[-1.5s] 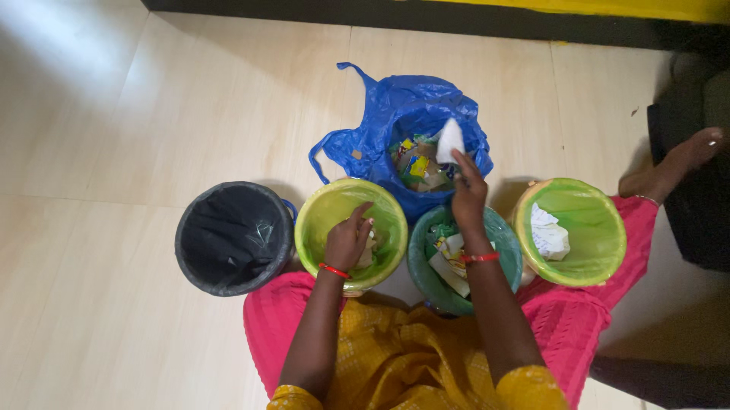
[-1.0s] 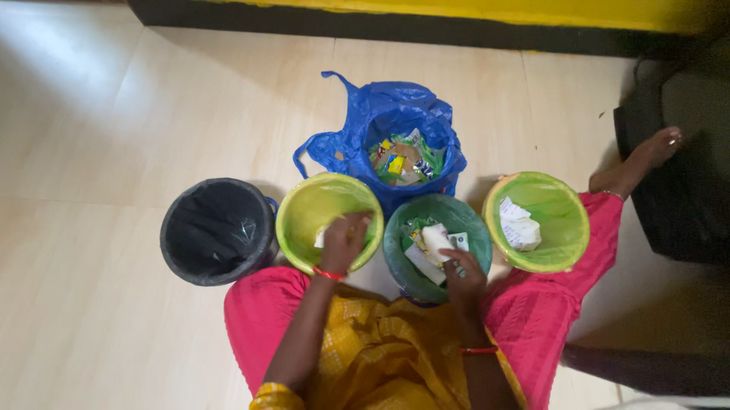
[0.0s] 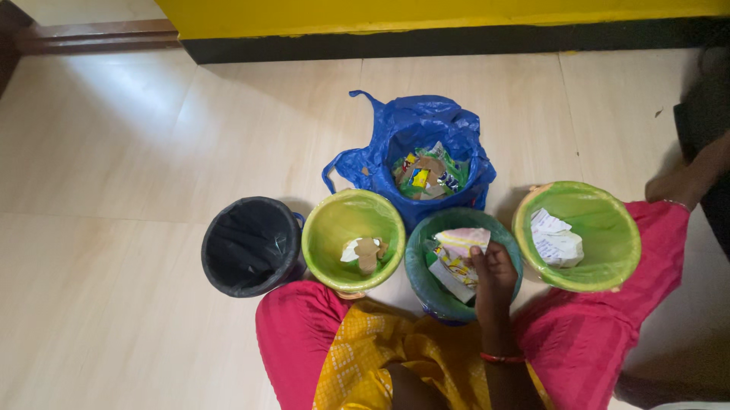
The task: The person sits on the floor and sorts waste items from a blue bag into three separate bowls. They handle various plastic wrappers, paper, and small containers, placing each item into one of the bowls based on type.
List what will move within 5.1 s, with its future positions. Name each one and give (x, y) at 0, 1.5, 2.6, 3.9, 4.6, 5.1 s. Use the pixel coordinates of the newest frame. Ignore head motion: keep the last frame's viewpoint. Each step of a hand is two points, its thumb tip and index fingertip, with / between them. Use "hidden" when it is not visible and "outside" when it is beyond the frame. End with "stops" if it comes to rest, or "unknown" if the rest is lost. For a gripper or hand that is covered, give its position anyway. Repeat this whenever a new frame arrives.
white and pink wrapper: (462, 243) (442, 264) stops
yellow and blue wrapper: (419, 178) (419, 178) (415, 172) (453, 240) stops
left hand: (473, 324)/(475, 313) (378, 240)/(370, 235) (376, 242)/(370, 238) (376, 240)/(371, 236) (423, 163)/(425, 152) (423, 166)/(428, 151)
right hand: (474, 251)/(476, 244) (426, 178)/(424, 173) (428, 164)/(427, 155) (458, 262)/(466, 247) (458, 267)/(459, 263) (458, 267)/(458, 263)

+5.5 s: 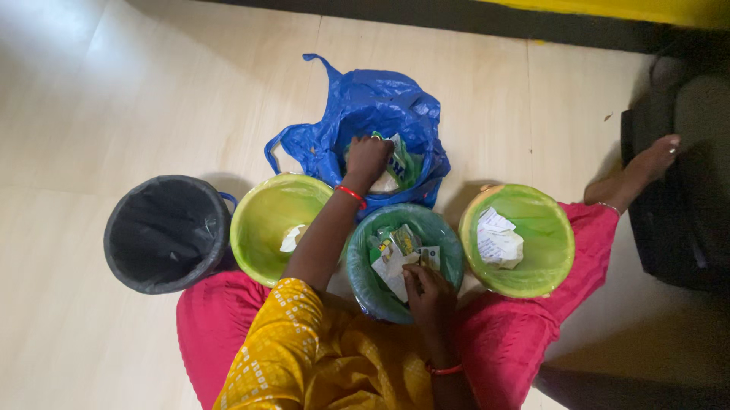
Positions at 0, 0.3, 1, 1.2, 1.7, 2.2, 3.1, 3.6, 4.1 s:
brown cardboard scrap: hidden (388, 150) (378, 164) (375, 166) (368, 208) (352, 262) (303, 223) (309, 232) (305, 249)
left hand: (386, 152)/(387, 154) (384, 153)/(382, 142) (366, 164)/(364, 157) (367, 169)/(370, 166) (350, 209)/(342, 194) (341, 253)/(343, 243) (290, 229)/(289, 218) (289, 232)/(295, 226) (290, 237)/(294, 228)
right hand: (406, 272)/(406, 268) (407, 273)/(408, 268) (412, 275)/(414, 271) (413, 275)/(415, 271) (416, 276)/(417, 269) (359, 279)/(357, 260) (364, 273)/(360, 261) stops

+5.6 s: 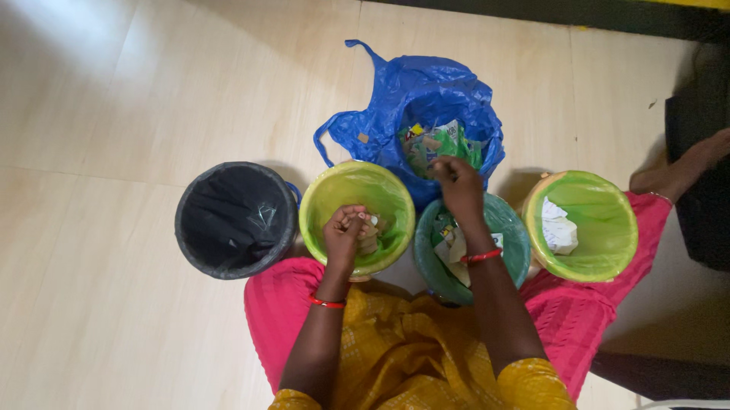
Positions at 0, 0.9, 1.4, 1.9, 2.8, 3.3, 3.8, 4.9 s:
green wrapper with blue lettering: (436, 146) (436, 141) (473, 198) (490, 248) (466, 247) (453, 246) stops
square brown cardboard piece: hidden hidden hidden hidden (422, 149) (426, 149) (429, 149) (452, 173)
left hand: (361, 215)/(362, 209) (362, 216)/(364, 209) (361, 213)/(362, 208) (366, 215)/(368, 209) (395, 217)/(398, 207) (428, 161)/(430, 156) (426, 164)/(423, 161) (438, 191)/(447, 170)
right hand: (437, 167)/(434, 163) (446, 154)/(438, 143) (478, 204)/(482, 197) (500, 241)/(510, 228) (470, 251)/(473, 233) (477, 248)/(474, 233) (475, 248)/(474, 234) (480, 251)/(473, 242)

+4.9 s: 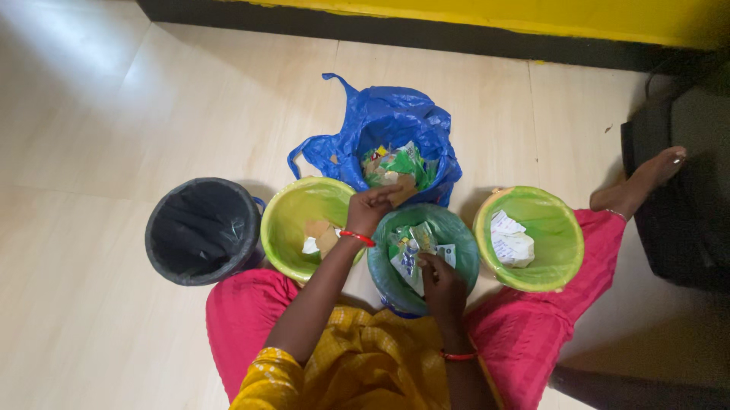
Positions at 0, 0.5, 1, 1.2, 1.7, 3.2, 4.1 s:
square brown cardboard piece: (400, 189) (353, 224) (321, 222) (325, 222) (324, 217) (326, 219) (325, 243)
green plastic scrap: (406, 163) (406, 163) (406, 163) (406, 163) (406, 163) (384, 150) (430, 209)
left hand: (390, 207)/(396, 187) (348, 232)/(350, 222) (316, 220)/(312, 213) (320, 220)/(320, 214) (310, 214)/(315, 210) stops
right hand: (426, 263)/(421, 255) (420, 260)/(417, 252) (400, 241)/(396, 232) (394, 229)/(392, 220) (398, 170)/(399, 165) (398, 162)/(397, 152) (445, 226)/(452, 224)

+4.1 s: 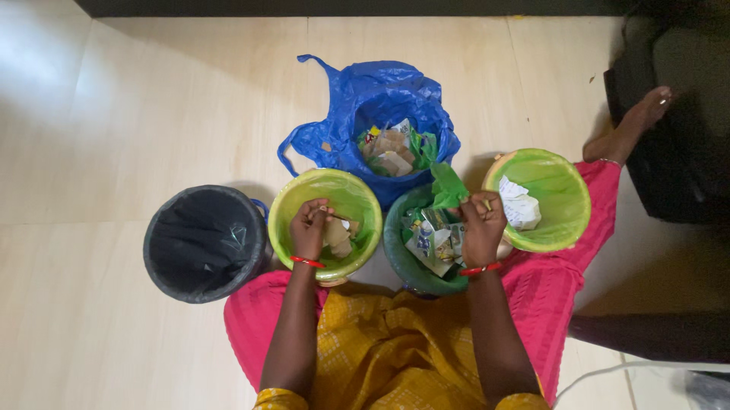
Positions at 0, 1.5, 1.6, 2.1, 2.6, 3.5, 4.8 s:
green plastic scrap: (447, 186) (453, 240) (452, 241) (454, 243) (440, 246) stops
left hand: (322, 210)/(325, 202) (376, 267)/(390, 245) (377, 268)/(393, 248) (377, 269)/(391, 249) (398, 255)/(394, 228) (405, 251)/(404, 227) (383, 241)/(387, 232)
right hand: (464, 201)/(472, 198) (464, 247)/(465, 238) (465, 253)/(465, 243) (469, 247)/(471, 238) (452, 246)/(453, 235) (395, 170)/(396, 155) (400, 175)/(394, 147)

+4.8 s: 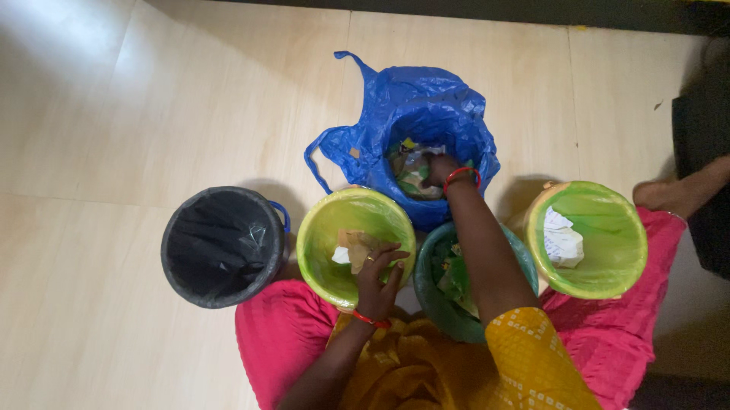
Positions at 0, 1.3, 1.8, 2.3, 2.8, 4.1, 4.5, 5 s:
clear glass shard: hidden hidden (421, 155) (429, 216) (442, 250) (439, 294) (442, 309) (435, 302)
small green and red wrapper: hidden hidden (433, 152) (457, 211) (468, 245) (472, 316) (471, 322) hidden
left hand: (400, 263)/(404, 254) (403, 268)/(409, 260) (401, 262)/(405, 252) (419, 245)/(413, 222) (422, 258)/(421, 242) (408, 300)/(414, 289) (412, 314)/(418, 299) (412, 317)/(409, 294)
right hand: (424, 187)/(421, 157) (405, 154)/(402, 153) (423, 160)/(430, 142) (458, 218)/(457, 210) (478, 252)/(473, 239) (446, 307)/(458, 283) (445, 310)/(451, 300) (449, 301)/(450, 281)

